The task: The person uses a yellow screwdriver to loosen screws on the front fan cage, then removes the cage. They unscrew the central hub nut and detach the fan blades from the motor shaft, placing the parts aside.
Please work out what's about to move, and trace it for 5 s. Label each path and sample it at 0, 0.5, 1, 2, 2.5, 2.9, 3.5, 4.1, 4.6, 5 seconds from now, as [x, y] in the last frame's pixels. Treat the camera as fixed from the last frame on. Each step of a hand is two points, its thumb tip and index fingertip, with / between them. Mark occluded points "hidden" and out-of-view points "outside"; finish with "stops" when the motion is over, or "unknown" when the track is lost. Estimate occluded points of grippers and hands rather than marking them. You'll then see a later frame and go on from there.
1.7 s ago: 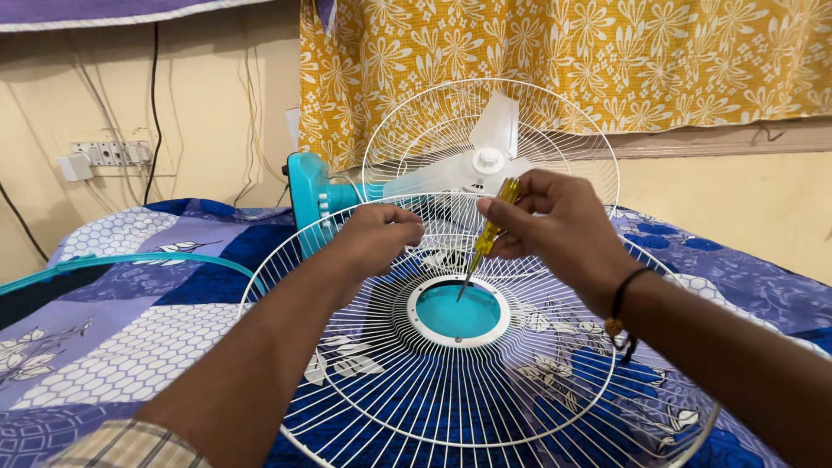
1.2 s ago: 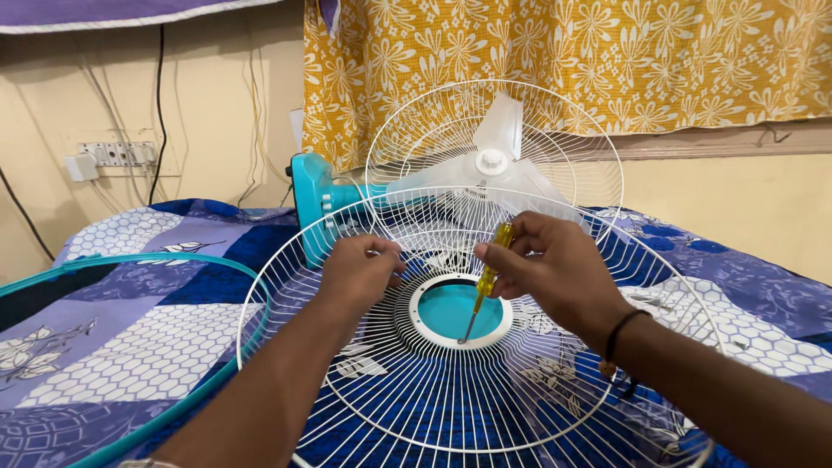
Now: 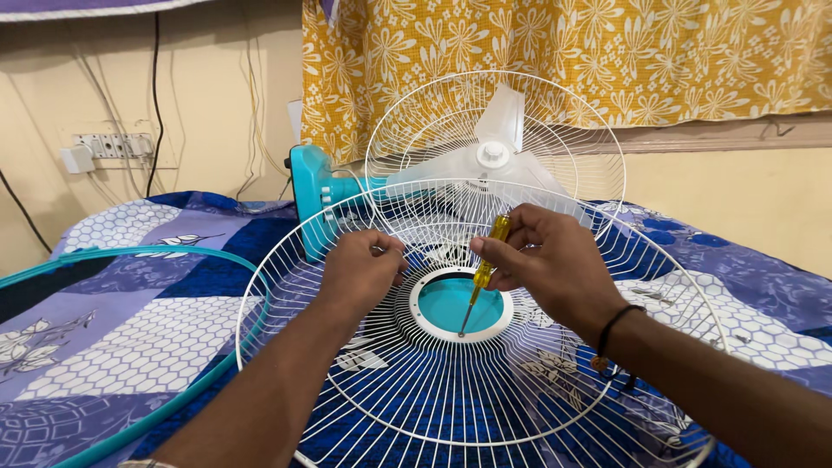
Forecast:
yellow screwdriver: [484, 273] [468, 274] [499, 262] [478, 272] [464, 270] [495, 254] [481, 271] [461, 277] [507, 249] [484, 271]
left hand: [399, 251]/[403, 251] [394, 257]/[398, 254] [381, 242]/[382, 231] [378, 247]/[378, 230] [379, 245]/[380, 232] [377, 246]/[380, 233] [378, 243]/[381, 230] [382, 245]/[386, 235] stops
right hand: [478, 242]/[493, 250] [468, 262]/[443, 211] [497, 229]/[515, 232] [461, 253]/[485, 238] [463, 258]/[435, 228] [490, 224]/[499, 221] [472, 247]/[493, 243] [459, 274]/[428, 251] [518, 222]/[509, 225] [484, 245]/[488, 248]

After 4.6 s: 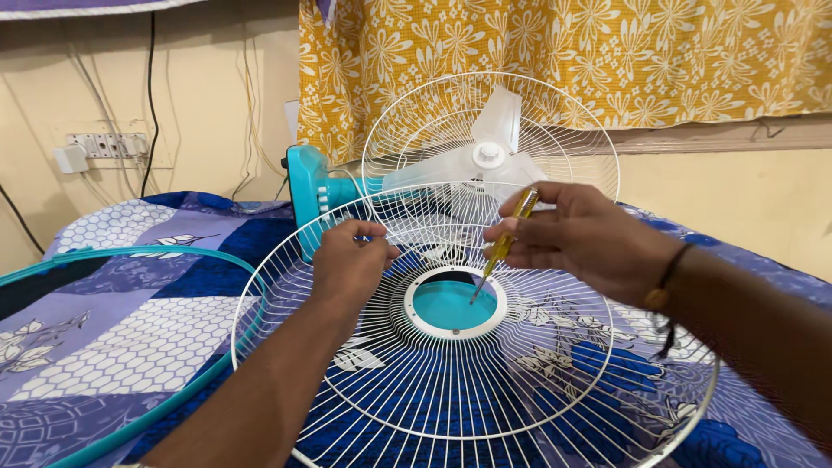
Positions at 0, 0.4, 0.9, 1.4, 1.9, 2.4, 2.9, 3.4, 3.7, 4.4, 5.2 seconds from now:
yellow screwdriver: [502, 247] [479, 269] [462, 268] [546, 213] [524, 273] [551, 311] stops
small metal screw: [456, 331] [454, 332] [455, 330] [454, 332] [454, 332] [454, 332] [448, 331] [456, 331] [481, 308] [543, 247] [636, 235]
left hand: [381, 244]/[384, 233] [383, 244]/[383, 233] [383, 243]/[385, 232] [389, 237]/[392, 233] [382, 233]/[387, 228] [385, 212]/[389, 218] [393, 233]/[395, 233] [393, 257]/[397, 250] [394, 254]/[399, 251] [542, 243]/[544, 234] [639, 233]/[643, 261]
right hand: [512, 220]/[503, 223] [479, 243]/[483, 246] [455, 265]/[432, 244] [524, 214]/[527, 183] [517, 290]/[537, 269] [475, 263]/[480, 244] [443, 337]/[466, 334] [463, 328]/[463, 334] [465, 301]/[460, 302] [559, 251]/[552, 262] [655, 250]/[643, 240]

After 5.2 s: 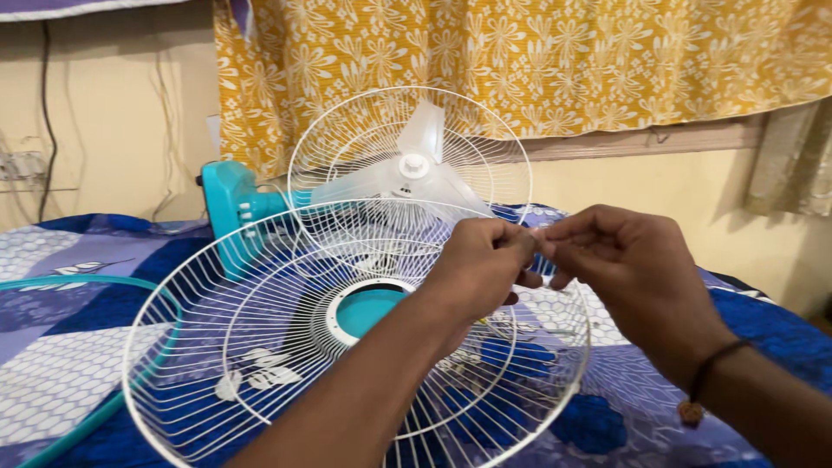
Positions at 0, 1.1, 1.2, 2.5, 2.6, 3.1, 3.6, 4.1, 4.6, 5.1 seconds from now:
yellow screwdriver: [459, 314] [459, 314] [459, 314] [459, 314] [459, 314] [459, 314] [453, 317] [450, 228] [617, 253] [604, 295]
left hand: [536, 237]/[543, 261] [490, 306]/[470, 286] [491, 309]/[471, 289] [340, 296]/[328, 287] [332, 294]/[322, 282] [188, 293]/[157, 278] [171, 309]/[182, 314] [165, 288]/[143, 297] [468, 255]/[443, 240] [486, 319]/[462, 305]
right hand: [549, 251]/[541, 242] [607, 329]/[606, 315] [609, 323]/[609, 308] [381, 339]/[382, 322] [383, 360]/[380, 338] [528, 259]/[545, 231] [465, 336]/[478, 316] [476, 244]/[474, 259] [608, 268]/[610, 273] [602, 303]/[600, 291]

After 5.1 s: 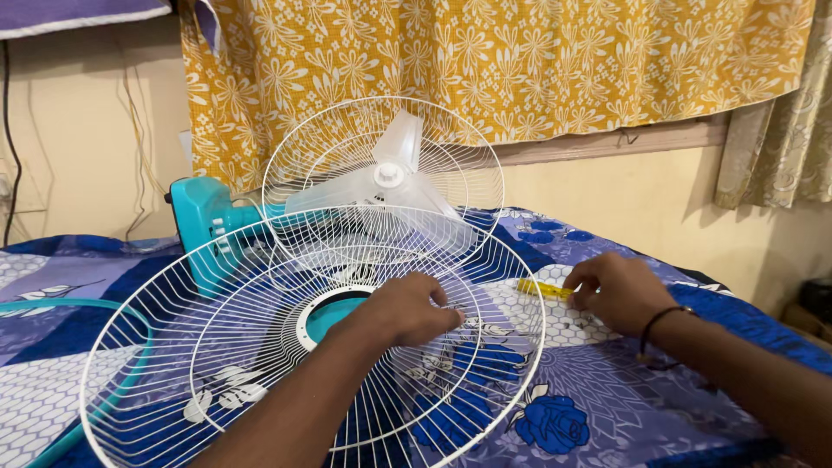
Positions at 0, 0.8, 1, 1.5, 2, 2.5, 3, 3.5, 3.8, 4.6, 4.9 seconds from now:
yellow screwdriver: [564, 294] [519, 309] stops
white wire front fan grille: [342, 324] [342, 324] [342, 324] [353, 324] [338, 304] [358, 287] [385, 272] [384, 278] [346, 264] [53, 304] outside
teal round centre cap: [335, 321] [335, 321] [335, 321] [335, 321] [335, 321] [335, 321] [335, 321] [347, 326] [243, 323] outside outside
left hand: [460, 323]/[437, 309] [425, 294]/[415, 289] [309, 278]/[301, 275] [148, 343]/[157, 348] [95, 325]/[120, 328] [136, 282]/[145, 294] [254, 320]/[260, 326] [336, 311]/[334, 307] [238, 322]/[226, 311] outside outside
right hand: [573, 300]/[571, 290] [543, 239]/[547, 233] [451, 271]/[455, 249] [381, 341]/[386, 309] [374, 341]/[378, 314] [514, 269]/[522, 270] [566, 267]/[549, 274] [571, 274]/[553, 279] [530, 268]/[513, 275] [288, 260]/[288, 264] [191, 259]/[198, 262]

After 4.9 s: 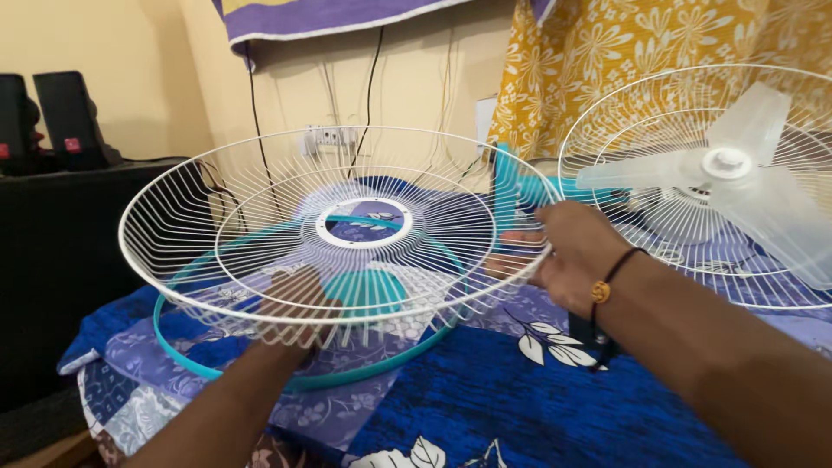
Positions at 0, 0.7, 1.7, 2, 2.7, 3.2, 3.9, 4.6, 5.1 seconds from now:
white wire front fan grille: [361, 226] [345, 260] [375, 257] stops
teal table fan with white blades: [689, 177] [689, 177] [689, 177] [689, 177] [689, 177] [689, 177] [693, 173] [714, 184] [718, 208]
left hand: [339, 284]/[314, 255] [311, 309]/[275, 279] [177, 270]/[156, 271] [337, 219]/[319, 204] [617, 249]/[590, 237] [613, 247]/[589, 244] [634, 266]/[629, 269] [616, 290]/[621, 294] [602, 347]/[596, 373]
right hand: [541, 209]/[534, 214] [465, 258]/[449, 265] [532, 265]/[532, 265] [607, 265]/[600, 272] outside outside/[823, 303] outside/[815, 301] outside outside

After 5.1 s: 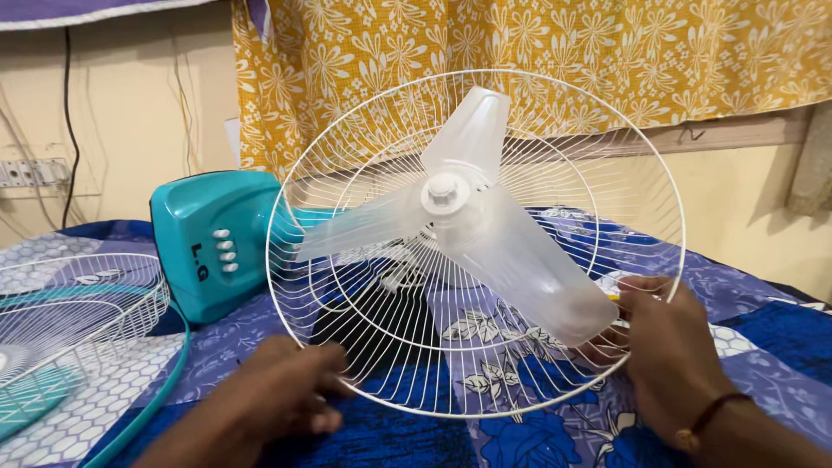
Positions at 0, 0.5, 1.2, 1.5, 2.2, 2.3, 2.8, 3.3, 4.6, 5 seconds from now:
teal table fan with white blades: [411, 216] [411, 220] [419, 214] [433, 214] [437, 214] [436, 213] [433, 216] [435, 216] [442, 219] [444, 223]
left hand: [341, 367]/[342, 393] [339, 219]/[319, 223] [431, 194]/[409, 196] [460, 199]/[415, 192] [480, 220]/[426, 185] [480, 222]/[427, 184] [478, 222]/[423, 185] [480, 228]/[425, 186] [483, 200]/[442, 143] [498, 202]/[460, 180]
right hand: [628, 292]/[626, 286] [622, 208]/[659, 164] [527, 228]/[530, 188] [558, 231]/[555, 193] [552, 223]/[557, 184] [553, 193]/[562, 163] [442, 201]/[466, 177] [445, 198]/[475, 178] [536, 197]/[552, 193] [541, 205]/[558, 209]

